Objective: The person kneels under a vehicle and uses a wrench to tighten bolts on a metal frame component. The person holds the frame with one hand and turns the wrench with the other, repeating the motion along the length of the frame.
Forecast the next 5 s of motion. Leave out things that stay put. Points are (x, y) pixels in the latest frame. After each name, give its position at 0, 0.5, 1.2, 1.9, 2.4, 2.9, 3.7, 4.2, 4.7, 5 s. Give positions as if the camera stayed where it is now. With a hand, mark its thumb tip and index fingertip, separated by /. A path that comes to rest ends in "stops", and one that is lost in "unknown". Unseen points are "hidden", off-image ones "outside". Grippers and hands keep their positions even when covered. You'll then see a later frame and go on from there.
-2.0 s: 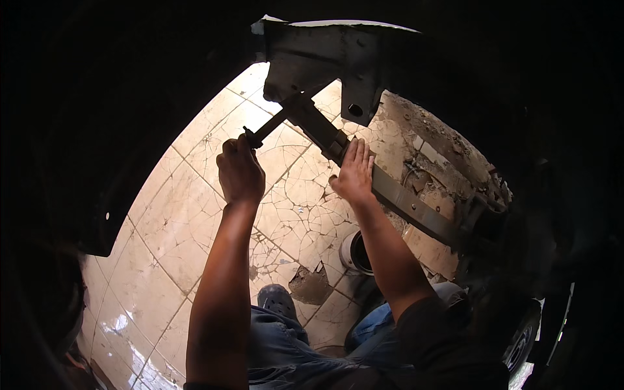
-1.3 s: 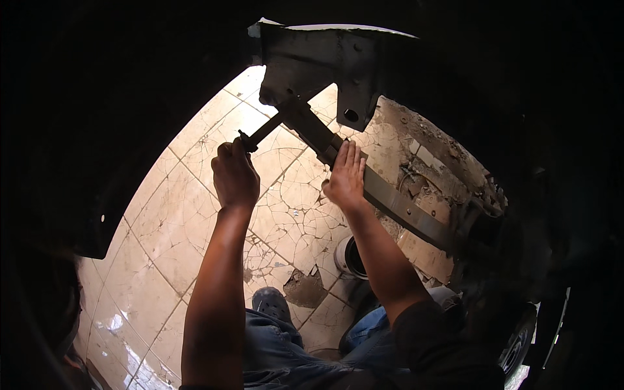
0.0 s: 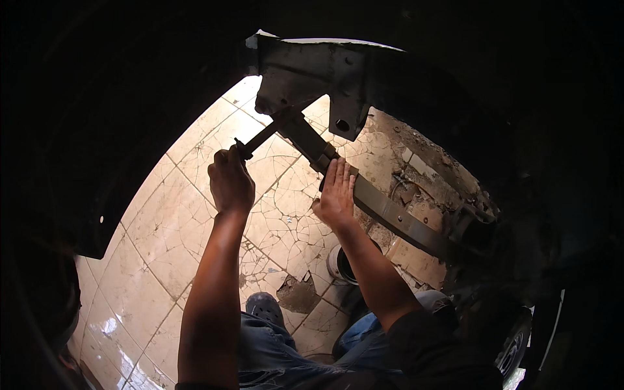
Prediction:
small dark piece of sandpaper: (331, 177) (333, 172) (331, 178) (329, 183) (339, 172) (335, 186) (342, 194) (351, 184) (353, 189) (358, 186)
right hand: (320, 198)/(339, 159) (322, 192)/(341, 155) (318, 199)/(339, 162) (316, 203)/(337, 167) (318, 192)/(346, 157) (321, 202)/(346, 168) (325, 212)/(351, 179) (333, 201)/(359, 167) (338, 207)/(360, 173) (341, 204)/(365, 171)

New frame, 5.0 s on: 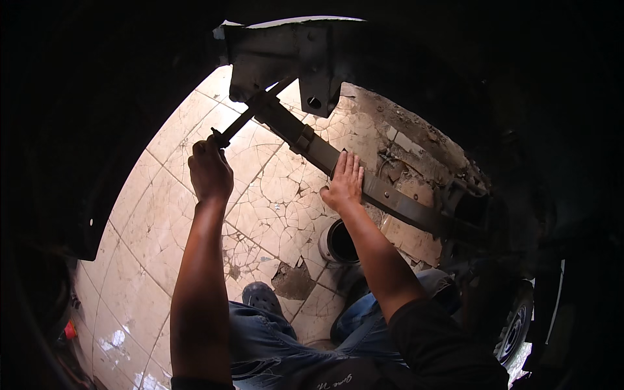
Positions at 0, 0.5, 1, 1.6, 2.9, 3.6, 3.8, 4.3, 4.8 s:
small dark piece of sandpaper: (341, 168) (341, 182) (350, 178) (348, 183) (339, 169) (334, 165) (330, 171) (329, 159) (320, 162)
right hand: (326, 187)/(347, 152) (329, 197)/(349, 162) (335, 197)/(356, 161) (332, 202)/(356, 168) (321, 187)/(346, 153) (317, 187)/(339, 151) (318, 190)/(337, 153) (312, 179)/(335, 143) (307, 181)/(328, 144)

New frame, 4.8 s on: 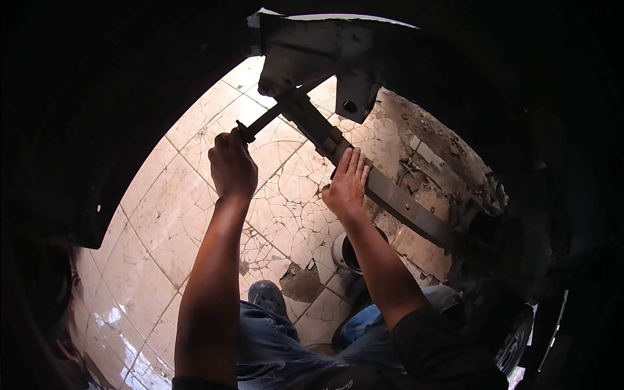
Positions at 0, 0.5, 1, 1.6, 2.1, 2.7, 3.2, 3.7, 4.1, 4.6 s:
small dark piece of sandpaper: (344, 166) (343, 159) (341, 151) (338, 161) (344, 151) (344, 162) (347, 155) (338, 161) (340, 162) (357, 167)

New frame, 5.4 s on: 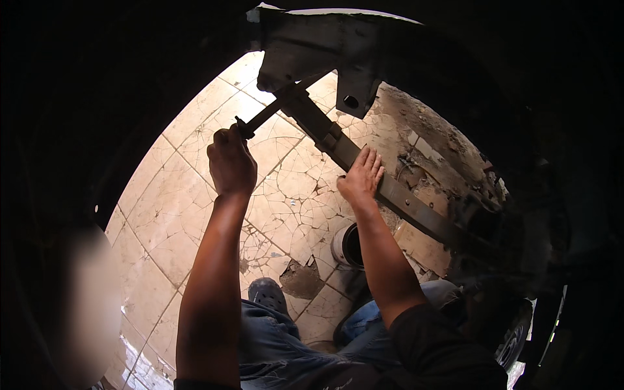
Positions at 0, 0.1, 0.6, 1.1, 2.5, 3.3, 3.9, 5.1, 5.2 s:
small dark piece of sandpaper: (362, 164) (349, 161) (349, 169) (364, 164) (346, 144) (347, 142) (343, 156) (352, 154) (341, 152)
right hand: (343, 179)/(368, 145) (335, 179)/(361, 144) (338, 186)/(364, 149) (342, 178)/(368, 145) (333, 169)/(351, 130) (335, 166)/(352, 127) (329, 177)/(348, 134) (334, 172)/(358, 137) (325, 171)/(350, 135)

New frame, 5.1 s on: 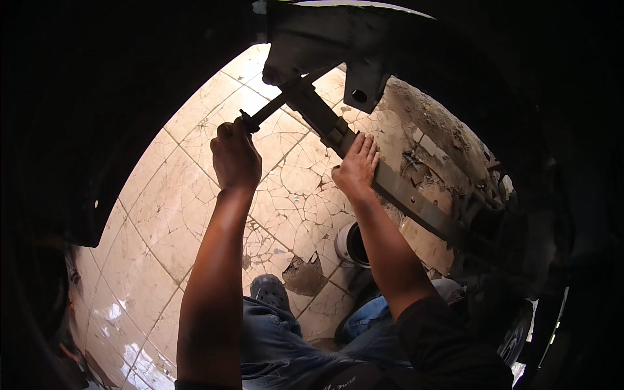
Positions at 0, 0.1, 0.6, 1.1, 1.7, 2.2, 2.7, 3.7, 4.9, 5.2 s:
small dark piece of sandpaper: (357, 151) (345, 148) (350, 147) (355, 153) (349, 148) (347, 140) (346, 154) (350, 142) stops
right hand: (338, 168)/(363, 133) (330, 168)/(355, 131) (334, 167)/(357, 131) (335, 170)/(361, 134) (332, 168)/(355, 130) (330, 162)/(353, 124) (330, 173)/(352, 133) (335, 162)/(355, 125) stops

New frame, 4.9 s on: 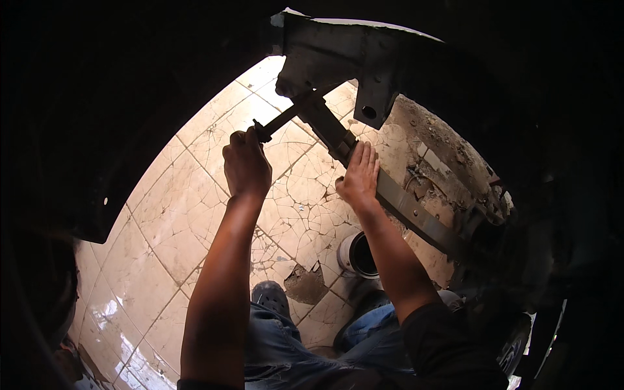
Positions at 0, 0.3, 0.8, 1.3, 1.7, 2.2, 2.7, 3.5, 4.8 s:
small dark piece of sandpaper: (358, 159) (358, 156) (357, 162) (361, 154) (359, 157) (360, 156) (362, 163) (362, 159) (374, 173)
right hand: (344, 176)/(364, 140) (344, 173)/(366, 140) (342, 179)/(365, 145) (345, 176)/(368, 139) (342, 178)/(365, 142) (345, 176)/(367, 140) (342, 177)/(367, 140) (338, 173)/(372, 142) (348, 187)/(378, 152)

